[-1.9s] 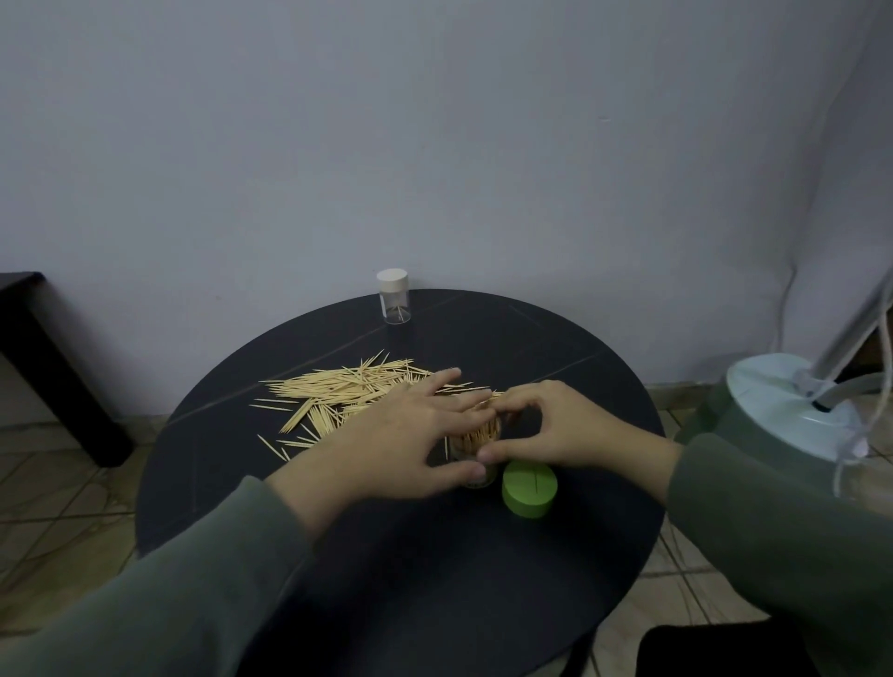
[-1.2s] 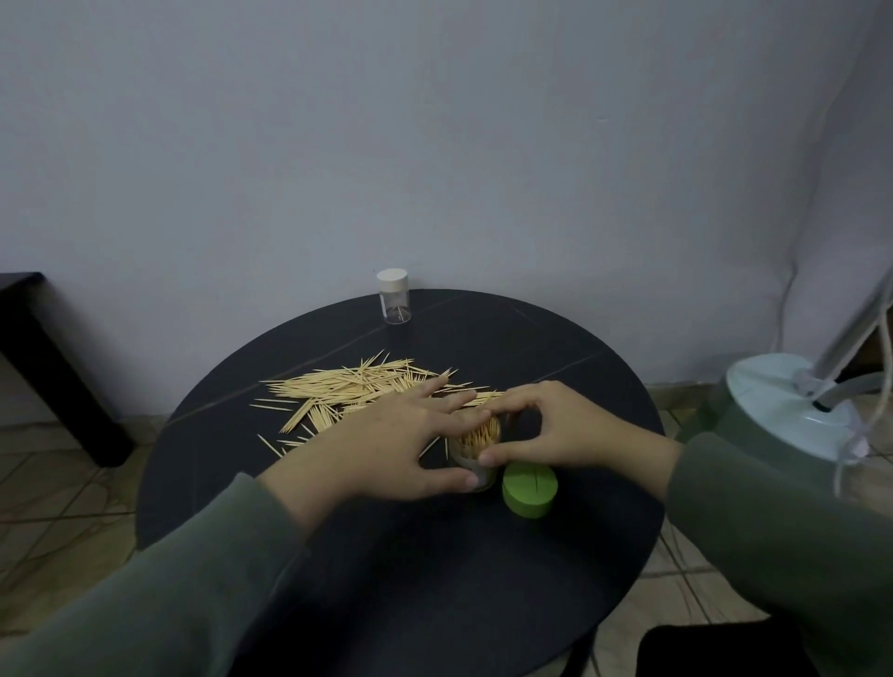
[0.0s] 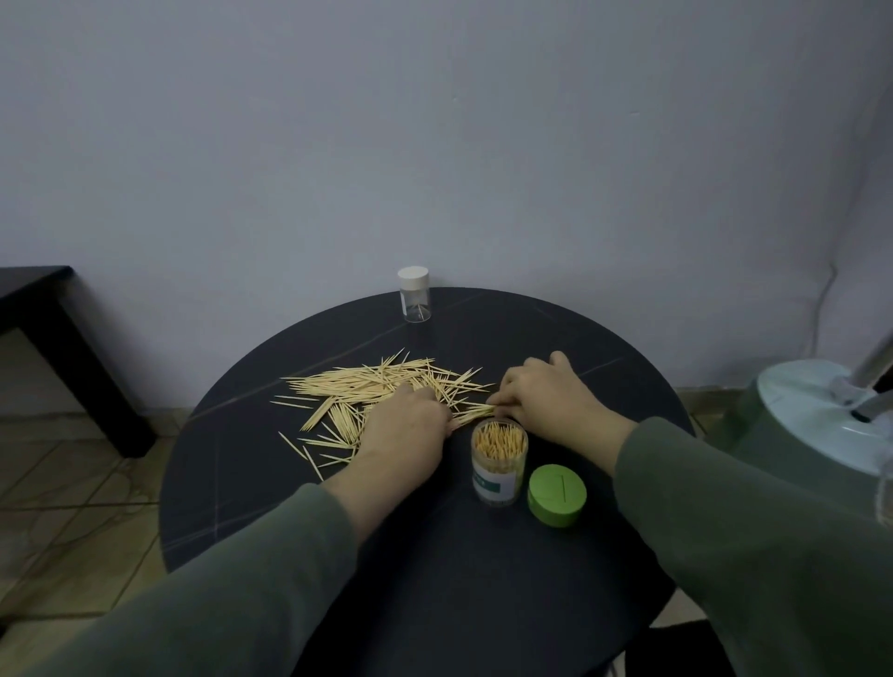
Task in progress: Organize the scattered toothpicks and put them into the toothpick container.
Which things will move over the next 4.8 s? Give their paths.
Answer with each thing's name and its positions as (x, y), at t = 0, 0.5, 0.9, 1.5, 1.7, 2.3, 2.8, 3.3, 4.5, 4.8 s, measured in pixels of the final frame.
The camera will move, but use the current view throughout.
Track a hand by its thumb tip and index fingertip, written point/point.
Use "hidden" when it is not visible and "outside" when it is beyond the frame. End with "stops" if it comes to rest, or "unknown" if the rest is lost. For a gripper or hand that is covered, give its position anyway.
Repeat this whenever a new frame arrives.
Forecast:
small bunch of toothpicks: hidden hidden hidden (445, 401) (454, 385) (470, 351) (478, 363) (476, 364) (496, 428) (496, 433)
small bunch of toothpicks: hidden hidden hidden (515, 397) (513, 384) (496, 366) (502, 370) (506, 404) hidden hidden
left hand: (454, 416)/(446, 410) (458, 412)/(448, 403) (461, 405)/(455, 401) (452, 392)/(448, 393) (451, 384)/(447, 388) (470, 360)/(477, 357) (482, 373)/(497, 369) (478, 370)/(491, 367) (504, 415)/(521, 390) (504, 421)/(512, 405)
right hand: (490, 403)/(479, 391) (498, 402)/(490, 393) (509, 403)/(504, 393) (520, 393)/(512, 371) (518, 383)/(512, 377) (498, 366)/(492, 362) (492, 388)/(484, 376) (498, 421)/(490, 416) (499, 465)/(490, 429) (498, 464)/(488, 429)

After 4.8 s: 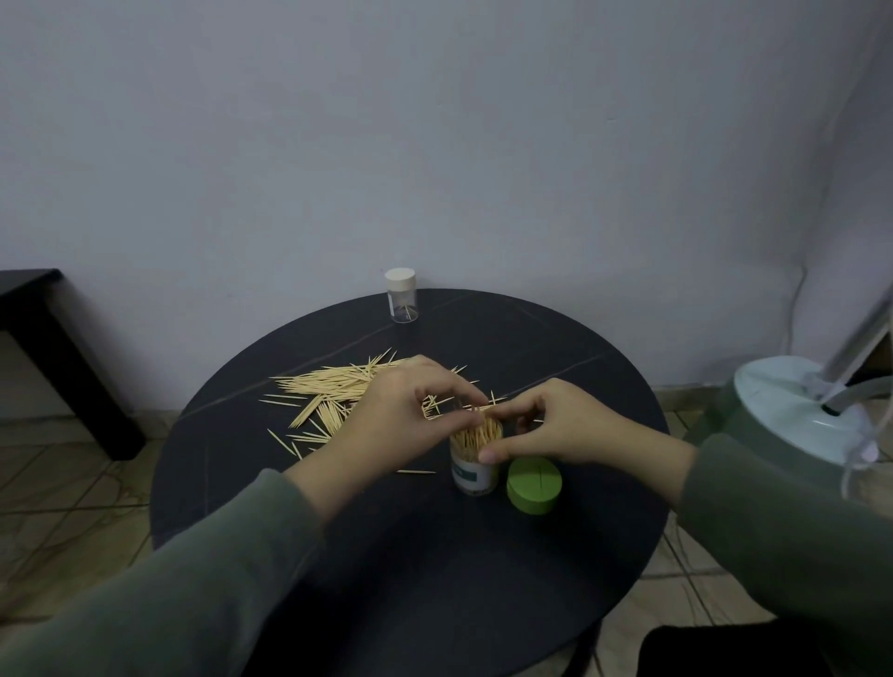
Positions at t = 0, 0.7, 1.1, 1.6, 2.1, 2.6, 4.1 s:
left hand: (482, 413)/(490, 397) (472, 472)/(495, 406) (457, 443)/(501, 423) (428, 414)/(444, 409) (416, 449)/(418, 448) (430, 415)/(427, 408) (420, 397)/(415, 396)
right hand: (476, 454)/(468, 422) (477, 454)/(469, 415) (476, 453)/(467, 422) (505, 443)/(485, 413) (495, 410)/(492, 404) (476, 402)/(465, 391) (491, 400)/(492, 408)

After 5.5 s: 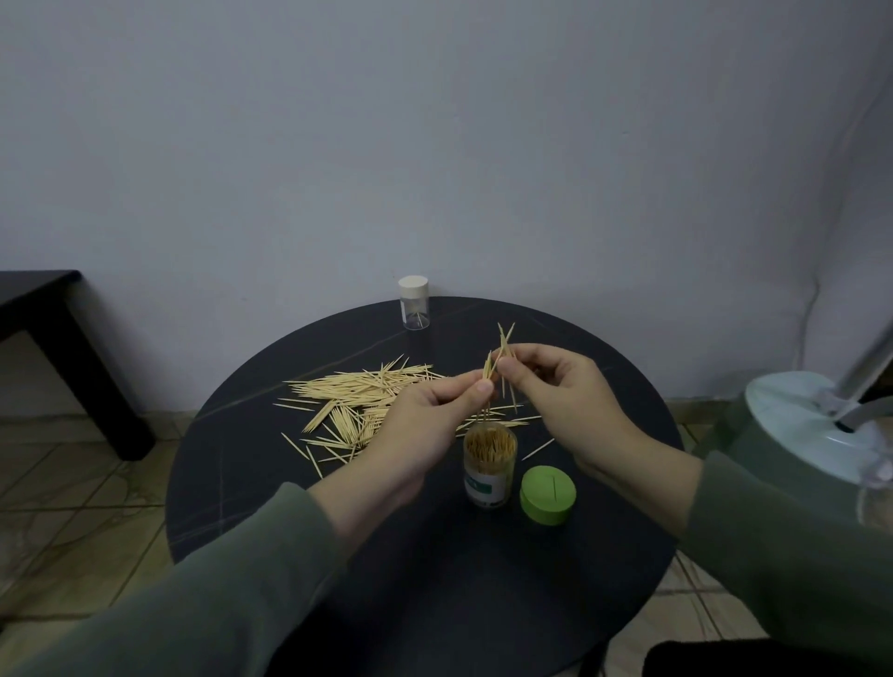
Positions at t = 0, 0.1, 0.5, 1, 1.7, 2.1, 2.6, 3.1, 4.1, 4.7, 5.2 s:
clear toothpick container with label: (490, 469) (490, 469) (490, 469) (490, 469) (489, 470) (487, 470) (488, 467) (488, 466) (499, 460) (505, 452) (505, 453)
small bunch of toothpicks: (487, 377) (487, 383) (486, 408) (478, 432) (479, 433) hidden hidden hidden hidden hidden hidden
small bunch of toothpicks: (505, 359) (505, 365) (501, 393) (499, 409) (497, 434) hidden hidden hidden hidden hidden hidden
single wooden toothpick: hidden hidden hidden (491, 599) (491, 599) (491, 599) (491, 599) (491, 599) (542, 451) (549, 448) hidden
single wooden toothpick: (539, 448) (539, 448) (539, 448) (539, 448) (539, 448) (539, 448) (539, 448) (539, 448) hidden (603, 438) (563, 449)
left hand: (485, 384)/(494, 372) (485, 395)/(494, 382) (489, 419)/(498, 413) (474, 431)/(482, 421) (501, 470)/(496, 403) (493, 481)/(501, 440) (495, 473)/(502, 422) (487, 469)/(497, 422) (507, 470)/(504, 419) (525, 461)/(511, 408) (522, 462)/(513, 410)
right hand: (501, 360)/(488, 351) (500, 365)/(486, 358) (494, 393)/(482, 388) (495, 413)/(489, 401) (497, 424)/(484, 407) (498, 454)/(475, 412) (490, 472)/(478, 390) (480, 471)/(459, 424) (550, 435)/(563, 441) (612, 433)/(614, 432) (550, 423)/(549, 416)

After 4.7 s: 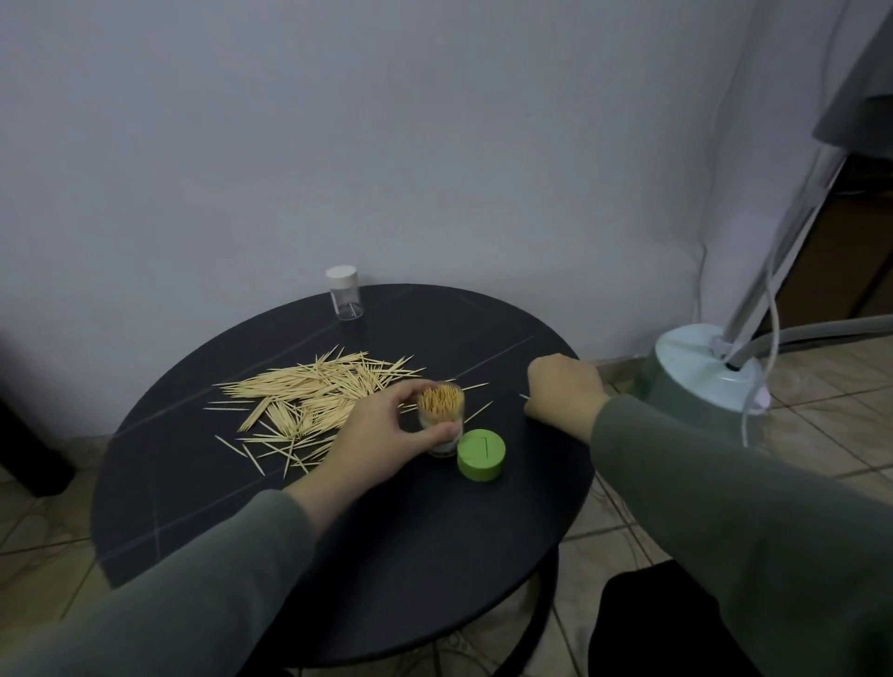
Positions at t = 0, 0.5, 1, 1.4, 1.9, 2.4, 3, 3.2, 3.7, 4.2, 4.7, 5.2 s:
clear toothpick container with label: (441, 422) (441, 422) (432, 423) (408, 426) (431, 420) (430, 420) (412, 426) (416, 424) (420, 421) (421, 420) (415, 427) (415, 427)
single wooden toothpick: (529, 398) (495, 413) hidden hidden hidden hidden hidden hidden hidden hidden hidden hidden
small bunch of toothpicks: hidden hidden hidden hidden hidden hidden (451, 395) (438, 387) (436, 382) (420, 330) (419, 391) (418, 393)
left hand: (457, 426)/(442, 380) (455, 427)/(444, 382) (438, 431)/(435, 385) (418, 434)/(414, 393) (445, 425)/(432, 383) (442, 426)/(432, 386) (416, 438)/(416, 389) (423, 435)/(419, 388) (428, 432)/(422, 384) (430, 429)/(422, 381) (421, 385)/(399, 321) (407, 373)/(413, 338)
right hand: (536, 393)/(539, 392) (481, 391)/(481, 385) (476, 390)/(478, 393) (436, 427)/(450, 415) (521, 395)/(519, 381) (522, 390)/(525, 396) (441, 420)/(435, 375) (436, 398)/(435, 383) (441, 389)/(441, 374) (416, 338)/(406, 342) (404, 391)/(405, 384) (421, 406)/(414, 368)

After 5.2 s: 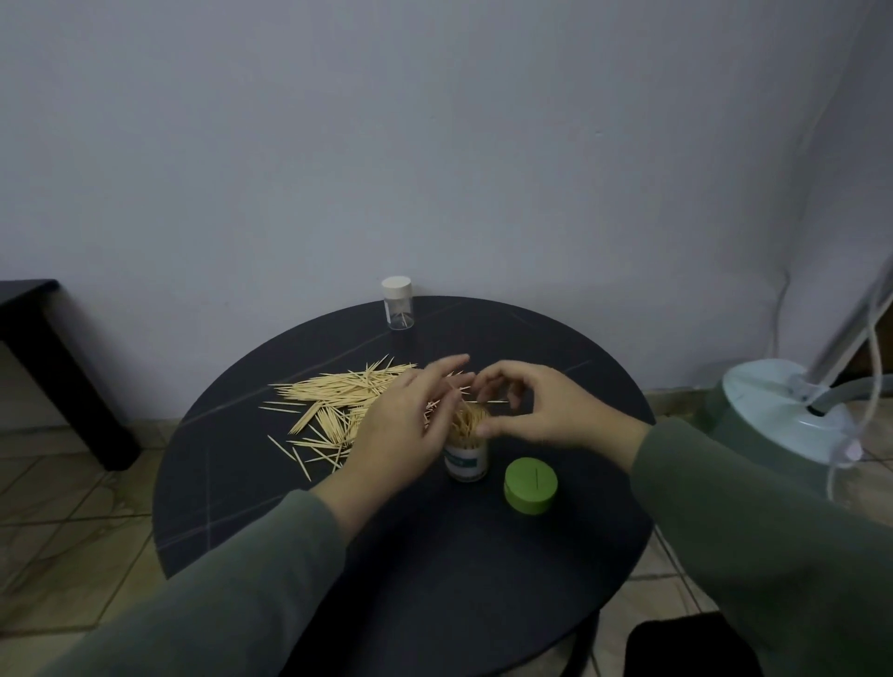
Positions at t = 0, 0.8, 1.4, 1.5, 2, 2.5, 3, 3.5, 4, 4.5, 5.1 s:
small bunch of toothpicks: hidden hidden hidden hidden hidden hidden hidden hidden (417, 412) (421, 356) (443, 374)
small bunch of toothpicks: hidden hidden hidden hidden hidden hidden hidden (442, 397) (453, 388) (459, 345) (463, 386)
left hand: (458, 393)/(466, 357) (503, 463)/(481, 386) (395, 470)/(383, 428) (390, 476)/(382, 430) (398, 434)/(385, 401) (407, 417)/(401, 408) (408, 414)/(403, 409) (416, 408)/(410, 405) (418, 405)/(417, 405) (421, 362)/(418, 356) (450, 388)/(460, 379)
right hand: (471, 428)/(466, 387) (462, 449)/(462, 417) (457, 412)/(438, 393) (449, 415)/(424, 394) (388, 394)/(386, 377) (379, 392)/(405, 382) (426, 383)/(433, 386) (440, 387)/(449, 388) (452, 378)/(449, 371) (451, 354)/(448, 354) (455, 402)/(444, 397)

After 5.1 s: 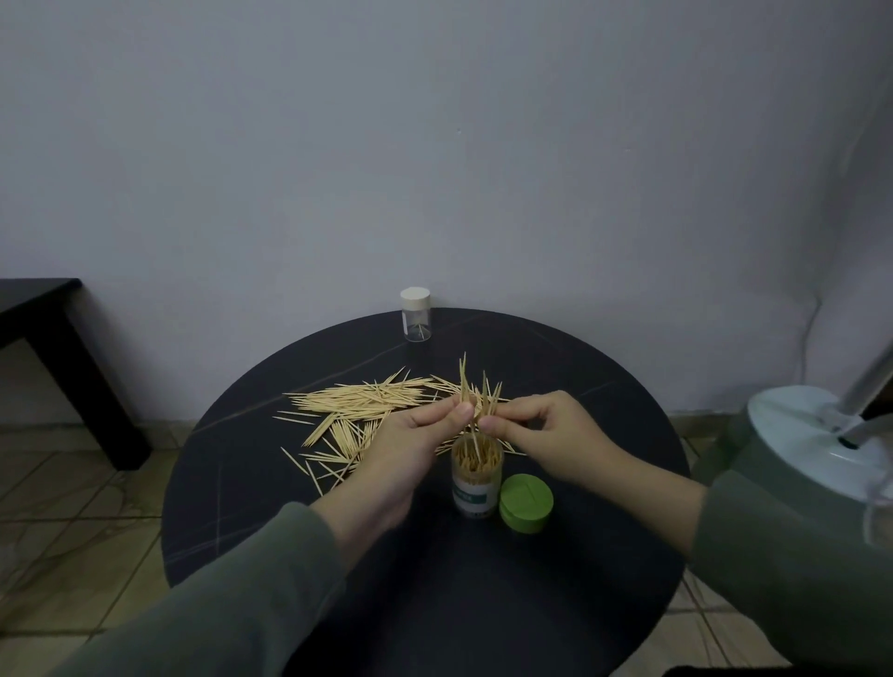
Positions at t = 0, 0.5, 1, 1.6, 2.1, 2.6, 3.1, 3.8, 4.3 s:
small bunch of toothpicks: (465, 394) (473, 439) (473, 447) hidden hidden hidden hidden hidden hidden
small bunch of toothpicks: (486, 408) (487, 439) (486, 446) hidden hidden hidden hidden hidden hidden
left hand: (472, 409)/(482, 399) (474, 439)/(479, 418) (478, 437)/(475, 429) (460, 456)/(491, 418) (459, 462)/(491, 438) (452, 455)/(495, 436) (433, 456)/(428, 412) (441, 428)/(431, 428) (446, 426)/(439, 422)
right hand: (477, 424)/(466, 419) (486, 441)/(475, 422) (476, 437)/(474, 415) (469, 476)/(462, 426) (469, 478)/(470, 433) (475, 485)/(477, 436) (489, 449)/(484, 402) (459, 420)/(461, 417) (467, 414)/(464, 412)

